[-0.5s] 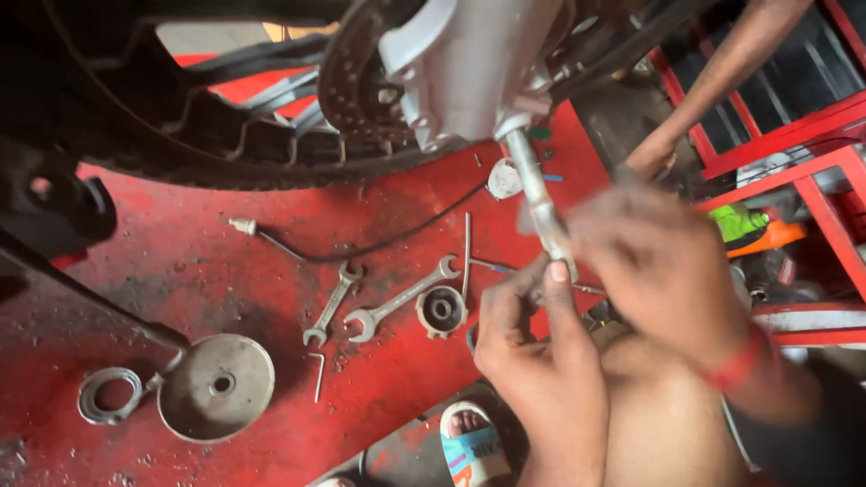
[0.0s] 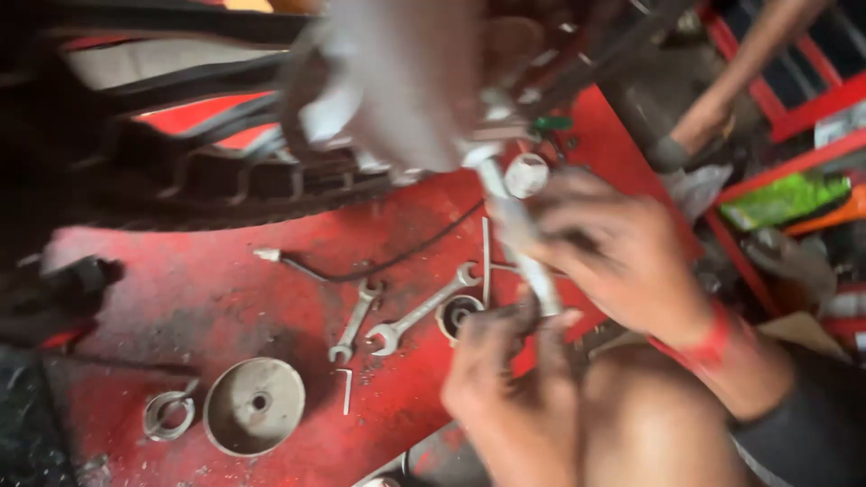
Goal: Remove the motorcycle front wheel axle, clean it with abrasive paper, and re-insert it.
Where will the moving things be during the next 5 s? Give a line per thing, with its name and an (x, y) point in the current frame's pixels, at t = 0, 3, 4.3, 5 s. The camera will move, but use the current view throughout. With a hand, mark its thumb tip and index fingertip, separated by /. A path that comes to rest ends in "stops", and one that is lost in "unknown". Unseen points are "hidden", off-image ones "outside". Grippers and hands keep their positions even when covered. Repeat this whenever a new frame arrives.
small piece of yellow abrasive paper: (511, 227) (642, 251) (564, 297) (538, 273)
left hand: (559, 311)/(529, 303) (662, 282)/(604, 255) (608, 348)/(571, 323) (575, 295)/(555, 268)
right hand: (543, 249)/(545, 244) (653, 266)/(643, 273) (595, 316)/(598, 288) (603, 135)/(589, 144)

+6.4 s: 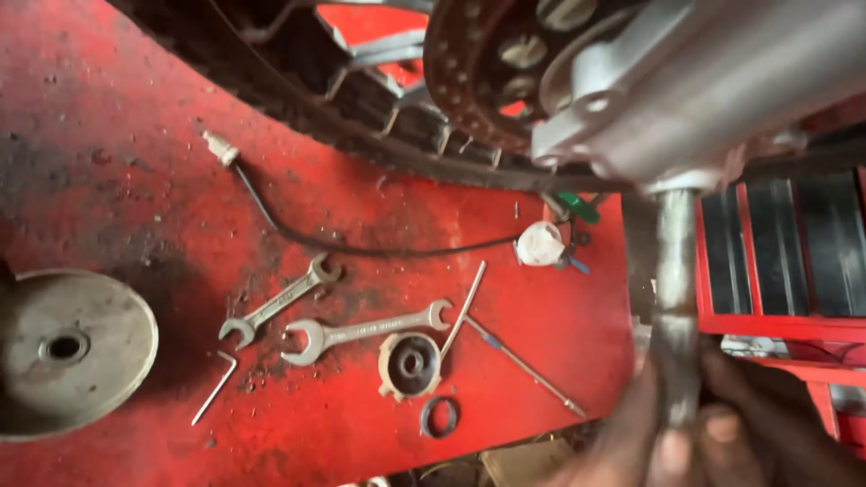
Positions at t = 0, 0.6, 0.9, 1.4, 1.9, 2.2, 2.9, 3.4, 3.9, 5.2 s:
small piece of yellow abrasive paper: (644, 347) (642, 370) (641, 382) (728, 358) (745, 314) (722, 302) (748, 306) (737, 426) (695, 327) (762, 328)
left hand: (647, 377)/(619, 325) (708, 374)/(686, 309) (635, 383)/(645, 366) (748, 400)/(724, 335) (757, 416)/(718, 334) (739, 382)/(693, 296) (791, 427)/(720, 313) outside/(706, 382) (788, 435)/(681, 324) (818, 465)/(761, 381)
right hand: (733, 376)/(681, 337) (752, 417)/(723, 358) outside/(864, 387) (728, 427)/(753, 355) (735, 410)/(735, 343) (731, 406)/(723, 346) (748, 387)/(733, 335) (759, 399)/(748, 358) (738, 417)/(733, 353) outside

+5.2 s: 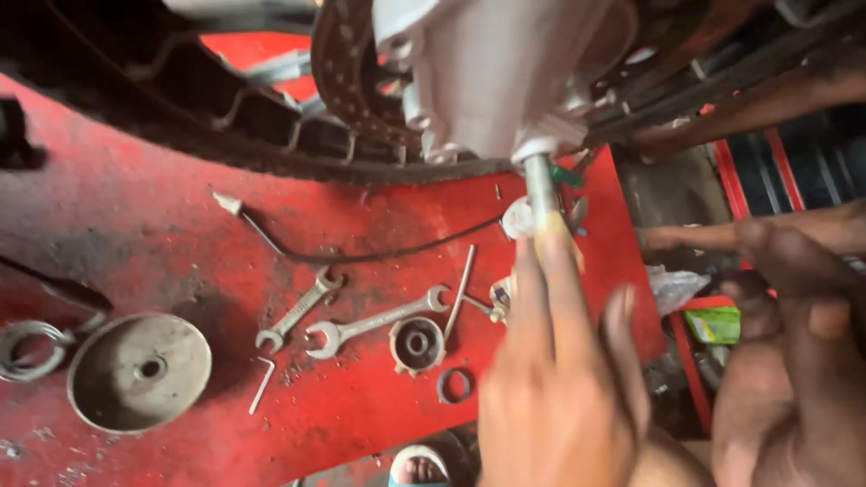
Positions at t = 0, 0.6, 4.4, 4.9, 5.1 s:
small piece of yellow abrasive paper: (556, 233) (579, 229) hidden hidden hidden
left hand: (624, 327)/(551, 270) (614, 300)/(566, 245) unknown
right hand: (826, 339)/(771, 297) outside/(802, 277) (647, 321)/(640, 315) (669, 294)/(644, 286) (697, 311)/(681, 299)

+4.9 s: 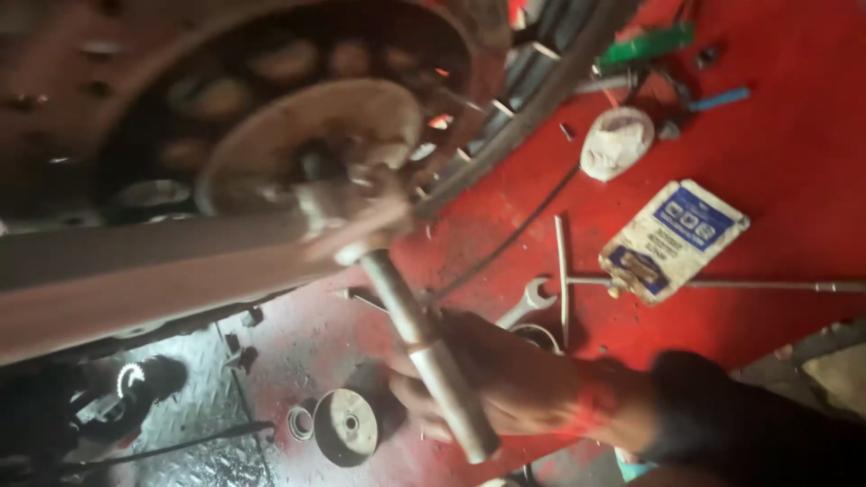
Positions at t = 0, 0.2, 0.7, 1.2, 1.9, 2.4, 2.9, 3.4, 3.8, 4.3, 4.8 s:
small piece of yellow abrasive paper: hidden hidden (307, 453) (233, 404) (263, 400) (290, 436) (344, 455) (352, 474) (336, 486) (271, 371) (279, 355)
right hand: (452, 351)/(444, 337) (477, 371)/(485, 341) (304, 438)/(330, 442) (225, 405)/(251, 413) (249, 405)/(277, 409) outside/(294, 462) outside/(325, 394) outside/(337, 373) outside/(325, 458) (271, 435)/(275, 392) (296, 364)/(308, 349)

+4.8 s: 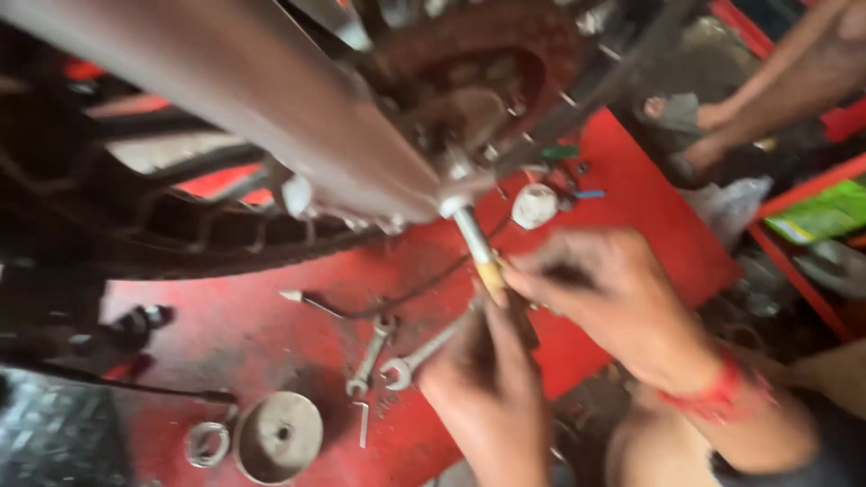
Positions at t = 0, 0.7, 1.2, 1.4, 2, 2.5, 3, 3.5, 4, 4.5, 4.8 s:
small piece of yellow abrasive paper: (490, 276) (508, 249) (456, 237) (473, 270) (460, 269) (537, 263) (506, 274) (496, 259) (480, 266) (492, 264) (466, 270)
left hand: (492, 288)/(519, 305) (526, 276)/(543, 293) (519, 311)/(474, 270) (525, 311)/(486, 271) (519, 318)/(496, 288) (530, 321)/(513, 305) (525, 319)/(509, 295) (527, 317)/(501, 281) (527, 322)/(490, 279) (532, 316)/(521, 314) (531, 319)/(519, 314)
right hand: (517, 275)/(512, 273) (526, 246)/(519, 241) (478, 246)/(478, 244) (487, 266)/(489, 262) (465, 277)/(503, 269) (534, 275)/(570, 276) (534, 262)/(517, 247) (500, 254)/(496, 252) (498, 260)/(504, 257) (501, 263)/(502, 255) (484, 271)/(487, 261)

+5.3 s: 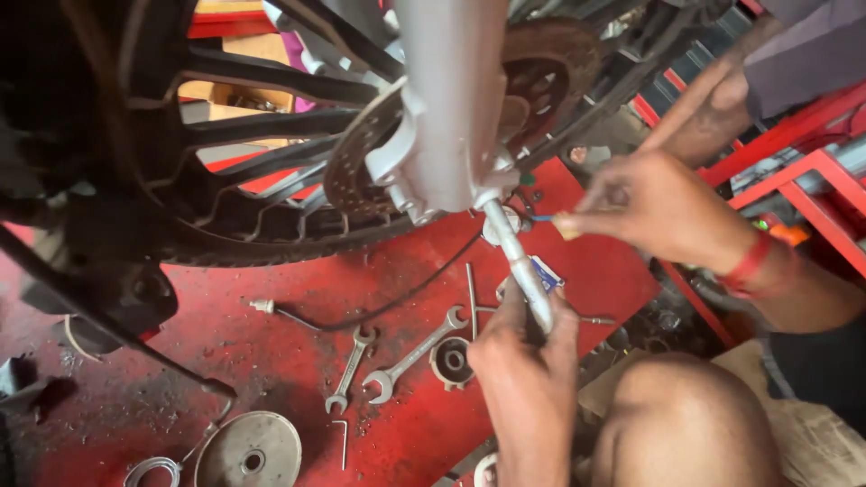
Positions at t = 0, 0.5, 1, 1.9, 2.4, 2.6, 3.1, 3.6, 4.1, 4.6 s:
small piece of yellow abrasive paper: (567, 226) (535, 242) (512, 263) (511, 260) (471, 280) (479, 247) (456, 224) (476, 261) (466, 235) (468, 242)
left hand: (562, 300)/(540, 291) (564, 296)/(545, 292) (562, 296)/(539, 289) (550, 310)/(500, 285) (478, 314)/(480, 301) (459, 294)/(454, 279) (512, 297)/(469, 256) (539, 321)/(477, 272) (522, 296)/(464, 254) (510, 313)/(469, 261)
right hand: (565, 231)/(576, 227) (521, 255)/(509, 242) (535, 249)/(517, 245) (540, 266)/(530, 246) (518, 348)/(492, 312) (528, 322)/(524, 262) (527, 314)/(513, 277) (526, 304)/(519, 265) (519, 305)/(509, 264) (514, 295)/(506, 253)

